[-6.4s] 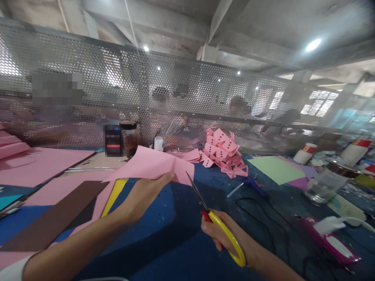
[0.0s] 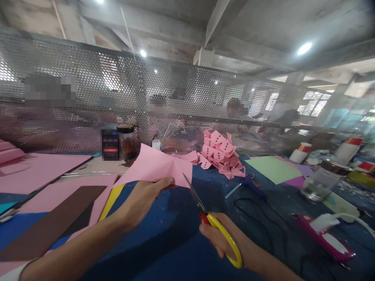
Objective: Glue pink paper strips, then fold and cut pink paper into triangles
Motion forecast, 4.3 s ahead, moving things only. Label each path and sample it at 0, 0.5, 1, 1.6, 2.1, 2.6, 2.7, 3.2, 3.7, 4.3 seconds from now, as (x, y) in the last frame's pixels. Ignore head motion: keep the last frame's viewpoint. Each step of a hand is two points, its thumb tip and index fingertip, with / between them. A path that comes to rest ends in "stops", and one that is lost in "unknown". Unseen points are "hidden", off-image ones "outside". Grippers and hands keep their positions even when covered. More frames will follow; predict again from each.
creased pink paper sheet: (157, 165) (158, 167) (158, 166) (158, 166) (157, 167) (142, 155) (132, 149) (130, 151) (153, 163) (179, 179)
red and yellow scissors: (207, 215) (207, 216) (207, 216) (207, 216) (207, 216) (210, 212) (214, 207) (203, 181) stops
left hand: (175, 178)/(178, 183) (176, 177)/(179, 184) (176, 178)/(178, 183) (175, 177)/(178, 184) (176, 177)/(178, 182) (161, 163)/(162, 164) (159, 161)/(159, 162) (157, 162)/(157, 163) (165, 174)/(165, 175) (158, 200)/(169, 177)
right hand: (198, 224)/(208, 237) (197, 227)/(209, 239) (197, 226)/(210, 239) (198, 225)/(210, 241) (197, 225)/(209, 238) (201, 226)/(207, 233) (204, 218)/(212, 225) (204, 187)/(208, 185) (187, 182)/(190, 161) (196, 159)/(194, 164)

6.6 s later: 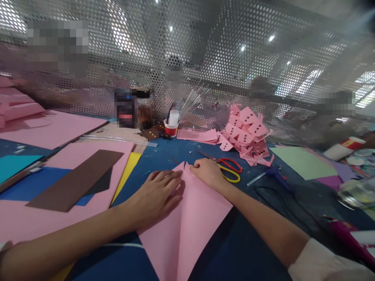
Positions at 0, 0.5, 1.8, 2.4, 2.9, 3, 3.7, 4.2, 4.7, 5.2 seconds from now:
right hand: (191, 166)/(196, 173) (192, 168)/(200, 178) (195, 170)/(204, 181) (201, 174)/(207, 186) (201, 174)/(209, 185) (202, 174)/(210, 185) (202, 176)/(211, 185) (202, 176)/(211, 185) (206, 179)/(217, 190) (209, 182)/(218, 193)

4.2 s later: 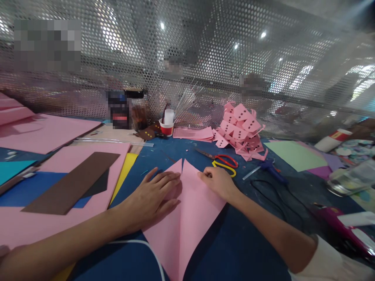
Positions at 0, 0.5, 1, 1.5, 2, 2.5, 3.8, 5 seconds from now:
right hand: (199, 173)/(208, 181) (203, 175)/(213, 185) (206, 178)/(215, 188) (207, 180)/(215, 190) (208, 180)/(217, 190) (211, 184)/(219, 194) (211, 183)/(218, 193) (213, 180)/(214, 187)

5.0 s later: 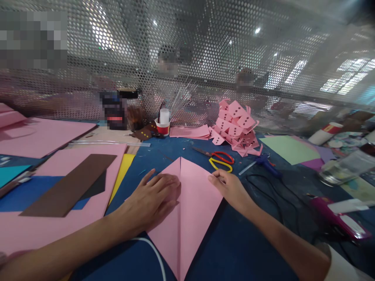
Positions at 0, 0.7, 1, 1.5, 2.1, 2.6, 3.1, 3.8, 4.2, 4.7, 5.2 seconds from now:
right hand: (210, 176)/(211, 183) (210, 179)/(213, 186) (210, 182)/(214, 188) (210, 184)/(215, 190) (210, 185)/(214, 191) (210, 185)/(215, 191) (209, 182)/(214, 189) (209, 186)/(215, 192) (209, 182)/(216, 190) (209, 185)/(214, 192) (209, 187)/(216, 193)

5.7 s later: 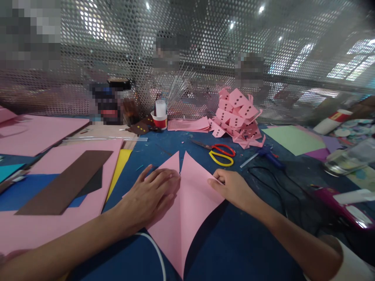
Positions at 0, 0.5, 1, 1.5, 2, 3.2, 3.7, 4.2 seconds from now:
creased pink paper sheet: (182, 207) (181, 204) (181, 201) (181, 201) (182, 201) (181, 197) (181, 197) (180, 194)
left hand: (170, 192)/(183, 179) (172, 195)/(183, 183) (171, 193)/(182, 179) (173, 194)/(183, 179) (173, 194)/(183, 179) (175, 197)/(182, 177) (174, 196)/(183, 177) (176, 199)/(184, 182)
right hand: (209, 179)/(216, 186) (211, 173)/(216, 180) (210, 174)/(216, 181) (211, 177)/(217, 182) (211, 178)/(217, 184) (211, 175)/(216, 181) (211, 177)/(217, 182) (210, 172)/(214, 178)

